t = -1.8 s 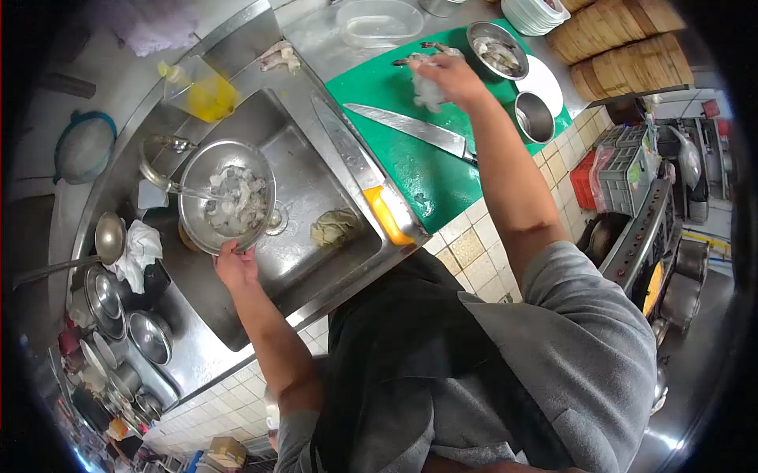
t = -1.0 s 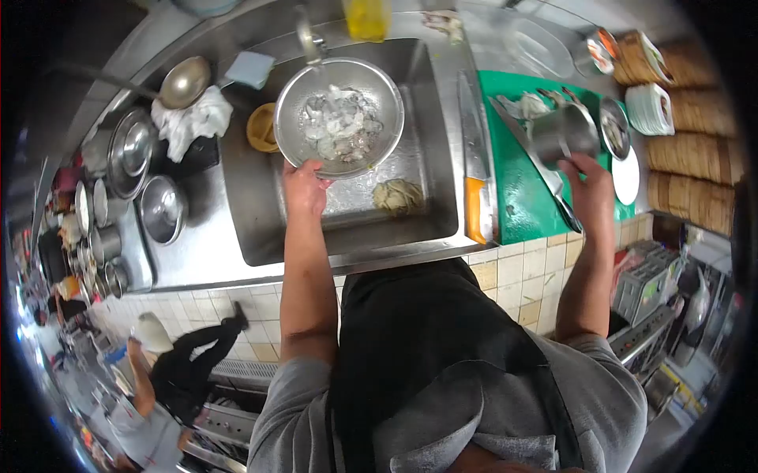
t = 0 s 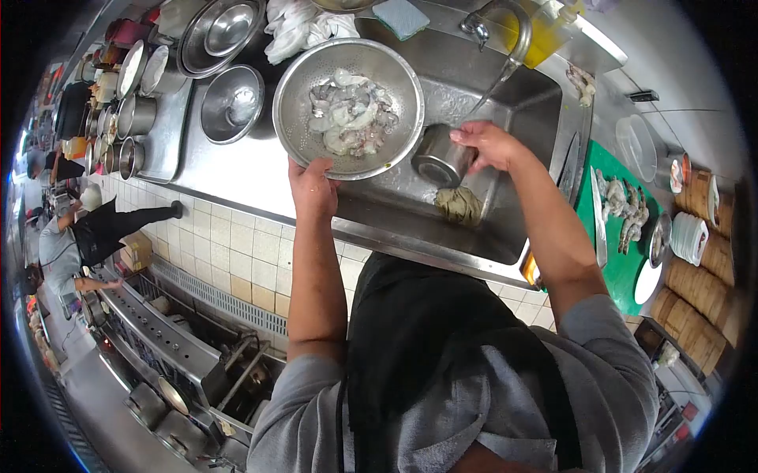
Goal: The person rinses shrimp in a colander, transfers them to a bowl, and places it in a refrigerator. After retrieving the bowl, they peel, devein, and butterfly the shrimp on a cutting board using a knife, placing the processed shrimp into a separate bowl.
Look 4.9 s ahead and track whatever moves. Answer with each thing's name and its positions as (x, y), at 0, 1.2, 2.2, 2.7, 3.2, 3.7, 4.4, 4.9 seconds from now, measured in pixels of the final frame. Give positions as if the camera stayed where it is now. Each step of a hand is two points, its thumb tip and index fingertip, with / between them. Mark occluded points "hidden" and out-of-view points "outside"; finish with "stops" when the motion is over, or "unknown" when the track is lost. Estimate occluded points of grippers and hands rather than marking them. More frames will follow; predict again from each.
steel colander: (348, 109) (378, 168) (480, 176) (420, 183) (441, 176) (493, 171) (505, 176) (510, 167)
small deep steel bowl: (443, 155) (510, 160) (596, 111) (583, 103) stops
pile of peeled shrimp: (351, 114) (378, 172) (458, 191) (411, 194) (431, 188) (460, 197) (597, 97) (579, 106)
left hand: (328, 163)/(314, 137) (344, 218)/(334, 193) (440, 201)/(438, 172) (383, 223)/(378, 187) (401, 215)/(397, 182) (454, 193)/(452, 164) (464, 196)/(461, 167) (466, 189)/(466, 159)
right hand: (451, 137)/(452, 143) (508, 177)/(508, 171) (509, 166)/(512, 147) (619, 132)/(598, 121) (573, 121)/(578, 113) (476, 208)/(460, 191) (595, 107)/(592, 92) (478, 231)/(484, 178)

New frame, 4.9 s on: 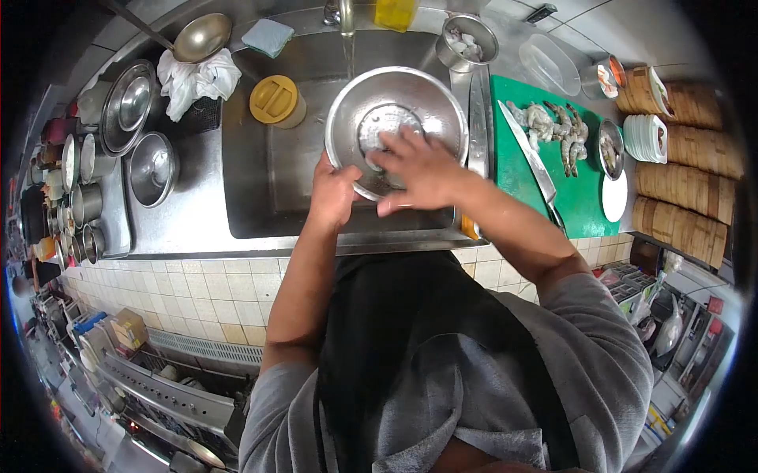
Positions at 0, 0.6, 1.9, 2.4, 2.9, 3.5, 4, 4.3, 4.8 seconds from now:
steel colander: (397, 132) (378, 139) (355, 121) (357, 137) (341, 145) stops
handful of peeled shrimp: (391, 171) (420, 95) hidden hidden hidden hidden hidden hidden hidden
handful of split shrimp: (535, 122) (535, 122) hidden (533, 115) (541, 117) (550, 124) (546, 131) (565, 129) (526, 43)
small peeled shrimp piece: hidden hidden (439, 60) (439, 60) (439, 60) (418, 84) (429, 87) (508, 42) hidden
left hand: (358, 170)/(352, 142) (341, 172)/(335, 147) (331, 144)/(323, 127) (336, 148)/(326, 144) (396, 101)/(396, 89) (388, 108)/(387, 104) (395, 108)/(390, 100) (416, 68)/(410, 56) (463, 73)/(457, 53)
right hand: (383, 206)/(375, 153) (413, 101)/(414, 87) (505, 75)/(505, 65) (520, 116)/(536, 105) (539, 128)/(542, 116) (552, 137)/(551, 119) (545, 139)/(543, 130) (555, 134)/(557, 129) (514, 39)/(513, 33)

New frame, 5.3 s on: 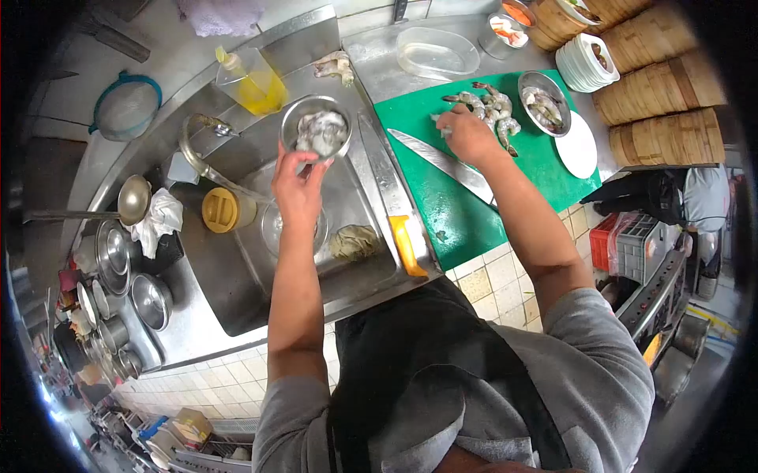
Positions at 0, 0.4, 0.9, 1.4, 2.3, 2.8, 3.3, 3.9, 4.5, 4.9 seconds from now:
small deep steel bowl: (316, 130) (367, 203) (462, 261) (532, 256) (561, 303) (560, 304) (578, 294) (615, 250) (610, 191) (565, 179)
pile of peeled shrimp: (321, 132) (368, 208) (459, 265) (529, 259) (557, 303) (555, 304) (575, 294) (612, 250) (607, 192) (562, 183)
left hand: (325, 161)/(313, 157) (375, 247)/(365, 241) (447, 301)/(443, 293) (287, 213)/(282, 207) (219, 124)/(230, 128) (224, 125)/(226, 139) (289, 227)/(285, 228) (337, 207)/(331, 201) (361, 221)/(350, 216) (385, 168)/(365, 158)
right hand: (449, 136)/(441, 125) (436, 151)/(430, 141) (501, 298)/(494, 276) (541, 285)/(549, 280) (547, 332)/(558, 330) (544, 333)/(555, 329) (566, 318)/(576, 315) (605, 270)/(611, 268) (608, 216)/(615, 210) (574, 205)/(577, 197)

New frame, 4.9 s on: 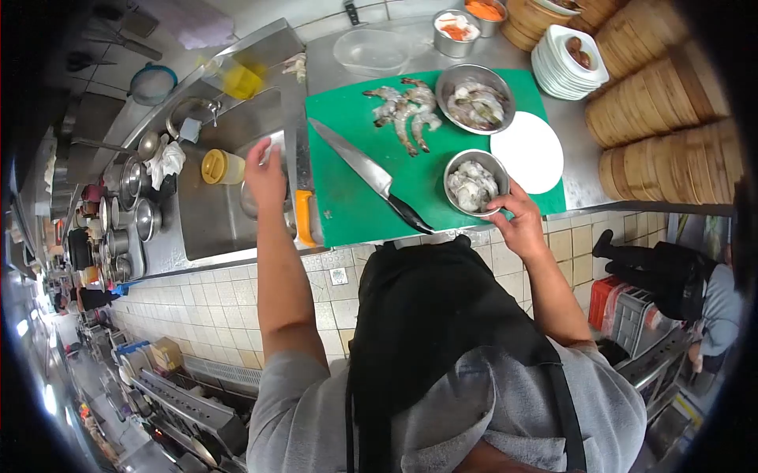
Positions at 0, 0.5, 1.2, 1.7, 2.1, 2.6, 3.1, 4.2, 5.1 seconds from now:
black-handled chef's knife: (371, 173) (371, 173) (373, 171) (430, 197) (440, 212) (416, 228) (404, 238) (393, 240) (421, 259)
curled raw shrimp: hidden hidden (307, 80) (307, 101) (354, 163) (361, 174) (361, 173) (361, 175) (359, 181)
left hand: (276, 146)/(267, 139) (311, 66)/(299, 54) (311, 83)/(305, 74) (305, 110)/(304, 98) (347, 155)/(344, 139) (357, 199)/(352, 175) (369, 215)/(362, 173) (370, 214)/(359, 170) (359, 176)/(363, 170)
right hand: (489, 216)/(489, 205) (475, 240)/(472, 230) (402, 218)/(394, 193) (455, 264)/(456, 245) (460, 270)/(466, 256) (431, 263)/(432, 243) (418, 271)/(418, 249) (405, 263)/(402, 241) (447, 303)/(446, 281)

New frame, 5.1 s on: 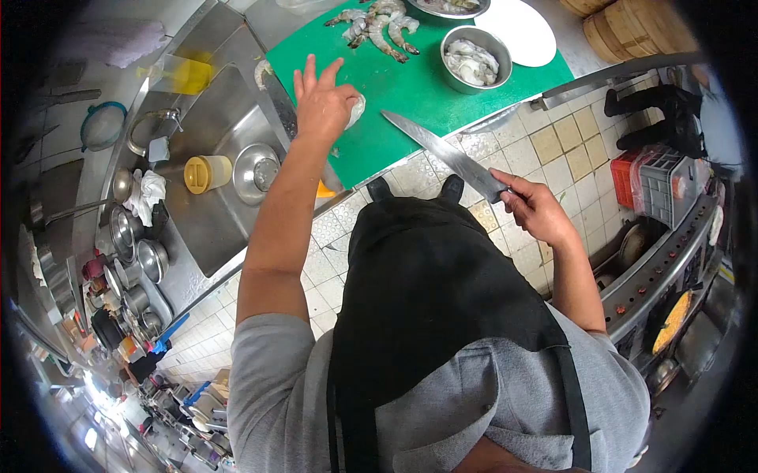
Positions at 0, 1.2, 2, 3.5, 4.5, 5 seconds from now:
black-handled chef's knife: (456, 161) (456, 150) (442, 152) (403, 143) (412, 137) (410, 142)
curled raw shrimp: (354, 109) (351, 101) (349, 104) (366, 81) stops
curled raw shrimp: (262, 72) (262, 72) (262, 72) (258, 65) (340, 112) (342, 110)
left hand: (354, 101)/(356, 93) (348, 104)/(348, 96) (343, 125)/(337, 122) (257, 67)/(247, 65) (354, 129)/(330, 99) (367, 144)/(337, 104)
right hand: (503, 197)/(491, 174) (497, 186)/(486, 162) (484, 185)/(471, 159) (456, 179)/(445, 153) (447, 163)/(434, 141) (447, 168)/(433, 145)

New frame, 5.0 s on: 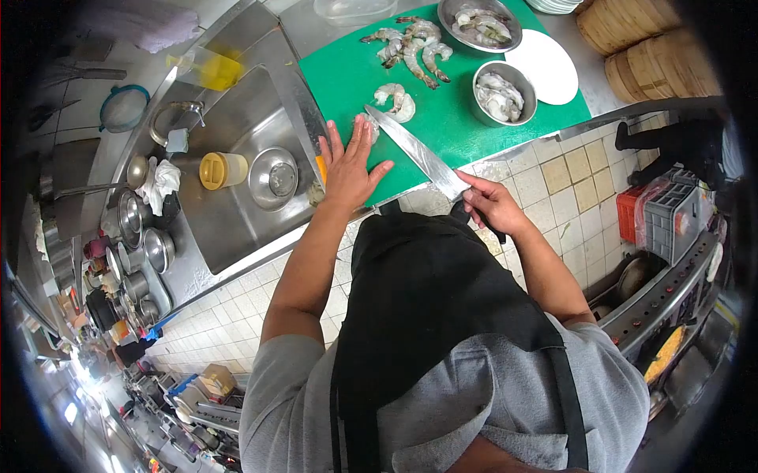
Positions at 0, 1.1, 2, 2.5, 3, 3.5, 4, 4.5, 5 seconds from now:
black-handled chef's knife: (432, 168) (433, 197) (467, 180) (455, 176) (444, 179) (473, 171) (434, 179) (483, 169) (460, 164)
curled raw shrimp: (371, 129) (365, 128) (354, 122) (353, 121) (355, 126) (354, 128) (347, 124) (375, 125) hidden
left hand: (392, 165)/(367, 123) (389, 154)/(359, 120) (369, 146)/(366, 141) (369, 144)/(366, 138) (346, 134)/(345, 134) (289, 153)/(278, 137) (327, 120)/(319, 114) (376, 121)/(362, 114) (412, 110)/(401, 87)
right hand: (465, 196)/(454, 173) (464, 215)/(449, 194) (505, 215)/(495, 191) (494, 211)/(482, 185) (481, 208)/(469, 182) (506, 208)/(498, 184) (474, 208)/(462, 182) (509, 203)/(504, 179) (486, 195)/(478, 168)

